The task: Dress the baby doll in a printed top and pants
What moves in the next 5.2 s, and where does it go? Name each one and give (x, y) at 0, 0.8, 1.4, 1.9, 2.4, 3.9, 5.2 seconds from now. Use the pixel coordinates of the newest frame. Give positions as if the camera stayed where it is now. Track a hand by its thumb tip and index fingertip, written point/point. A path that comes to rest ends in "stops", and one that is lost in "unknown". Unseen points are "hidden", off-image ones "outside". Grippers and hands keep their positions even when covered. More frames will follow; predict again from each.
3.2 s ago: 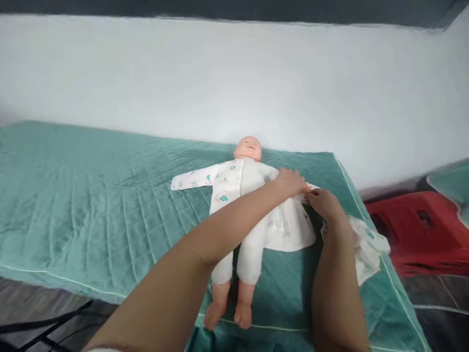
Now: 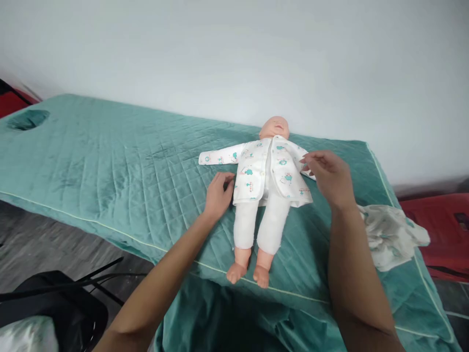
baby doll: (265, 183) (265, 183) (265, 183) (265, 183) (271, 175) stops
left hand: (231, 182)/(235, 178) (233, 203)/(238, 198) (230, 205)/(229, 204) (226, 180)/(232, 177) (253, 147)/(264, 148) (202, 146)/(198, 143) (221, 175)/(215, 172)
right hand: (306, 159)/(303, 159) (296, 209)/(301, 205) (286, 201)/(276, 179) (313, 179)/(306, 179) (297, 158)/(289, 155) (342, 164)/(356, 152) (345, 206)/(350, 198)

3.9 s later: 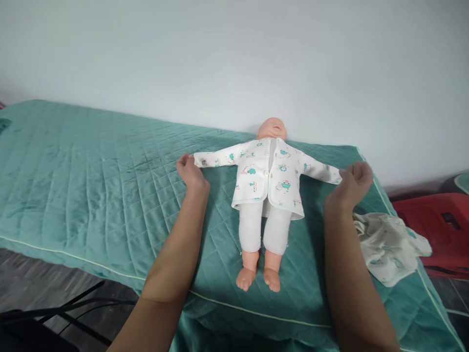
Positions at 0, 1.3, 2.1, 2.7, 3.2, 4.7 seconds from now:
white printed baby top: (269, 174) (269, 173) (238, 181) stops
white printed baby pants: (391, 247) (391, 247) (386, 309) hidden outside outside
left hand: (192, 157)/(187, 154) (214, 189)/(207, 186) outside/(393, 317) unknown
right hand: (339, 172)/(353, 160) (348, 220)/(352, 209) (379, 268)/(388, 279) unknown

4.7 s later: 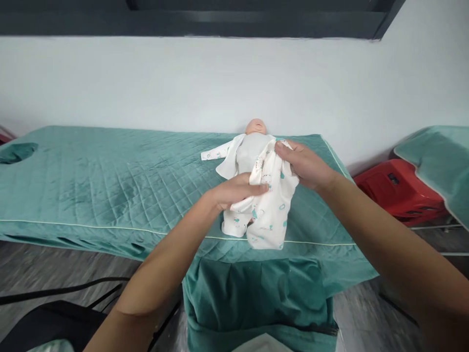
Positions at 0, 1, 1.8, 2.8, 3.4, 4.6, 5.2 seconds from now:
white printed baby pants: (265, 198) (246, 197) (259, 197) (259, 222) (259, 216) (268, 197) (254, 192)
left hand: (270, 183)/(275, 187) (258, 174)/(262, 174) (271, 184)/(273, 187) (265, 210)/(265, 209) (278, 211)/(280, 208) (264, 196)/(273, 183) (258, 173)/(253, 174)
right hand: (272, 144)/(266, 158) (255, 184)/(252, 183) (278, 162)/(264, 162) (270, 214)/(266, 207) (281, 205)/(278, 201) (280, 175)/(283, 175) (268, 180)/(265, 167)

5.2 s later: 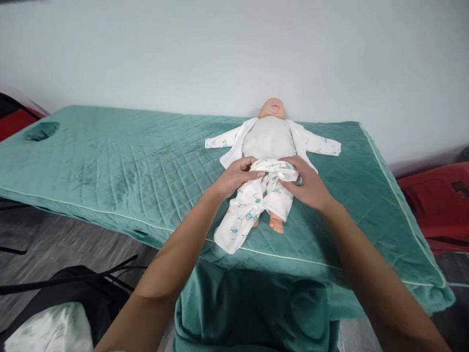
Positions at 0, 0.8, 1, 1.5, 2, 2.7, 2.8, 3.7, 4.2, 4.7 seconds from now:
white printed baby pants: (258, 198) (246, 195) (252, 192) (255, 194) (259, 195) (263, 208) (265, 212) (258, 228) stops
left hand: (266, 173)/(260, 172) (252, 164)/(248, 165) (251, 165)/(252, 168) (250, 162)/(254, 161) (260, 185)/(255, 174) (265, 193)/(264, 193) (262, 196)/(261, 201) (241, 235)/(242, 235) (238, 230)/(237, 228) (245, 231)/(247, 227)
right hand: (278, 181)/(277, 164) (251, 188)/(254, 178) (256, 172)/(259, 173) (251, 186)/(252, 179) (259, 177)/(263, 173) (262, 185)/(265, 182) (261, 186)/(262, 184) (262, 192)/(260, 197) (262, 197)/(260, 199) (263, 199)/(259, 199)

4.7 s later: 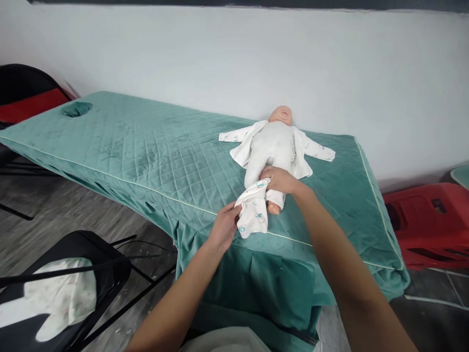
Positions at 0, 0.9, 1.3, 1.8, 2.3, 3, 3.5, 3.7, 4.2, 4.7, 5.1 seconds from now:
white printed baby pants: (255, 206) (259, 202) (255, 195) (258, 184) (260, 178) (264, 176) (265, 174) (265, 170) (266, 170) (266, 174) (266, 175)
left hand: (247, 204)/(248, 205) (247, 198)/(249, 200) (243, 182)/(245, 183) (248, 162)/(250, 163) (252, 155)/(255, 154) (253, 146)/(250, 159) (272, 152)/(269, 155) (265, 137)/(264, 142) (257, 136)/(254, 142) (255, 146)/(253, 147) (255, 148)/(251, 148)
right hand: (263, 187)/(260, 187) (264, 186)/(261, 184) (264, 185)/(263, 183) (263, 172)/(267, 173) (266, 166)/(270, 167) (282, 154)/(282, 154) (280, 152)/(283, 148) (282, 153)/(283, 149) (295, 143)/(298, 144) (288, 158)/(292, 155) (291, 157)/(292, 155)

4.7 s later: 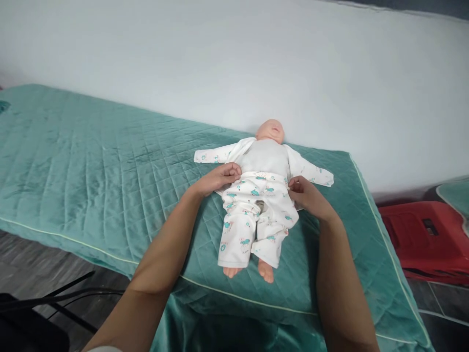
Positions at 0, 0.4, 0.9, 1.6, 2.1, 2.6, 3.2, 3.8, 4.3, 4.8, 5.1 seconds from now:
left hand: (243, 179)/(240, 178) (242, 181)/(237, 178) (242, 171)/(237, 170) (239, 187)/(238, 177) (242, 177)/(237, 173) (239, 172)/(237, 168) (238, 163)/(236, 169) (239, 184)/(236, 174) (233, 174)/(234, 170) (238, 178)/(238, 172) (243, 178)/(246, 172)
right hand: (285, 193)/(290, 187) (288, 187)/(289, 185) (284, 188)/(288, 185) (282, 194)/(287, 182) (283, 185)/(287, 181) (284, 185)/(286, 181) (283, 186)/(284, 183) (280, 188)/(282, 187) (287, 184)/(289, 178) (284, 184)/(283, 181) (283, 181)/(283, 179)

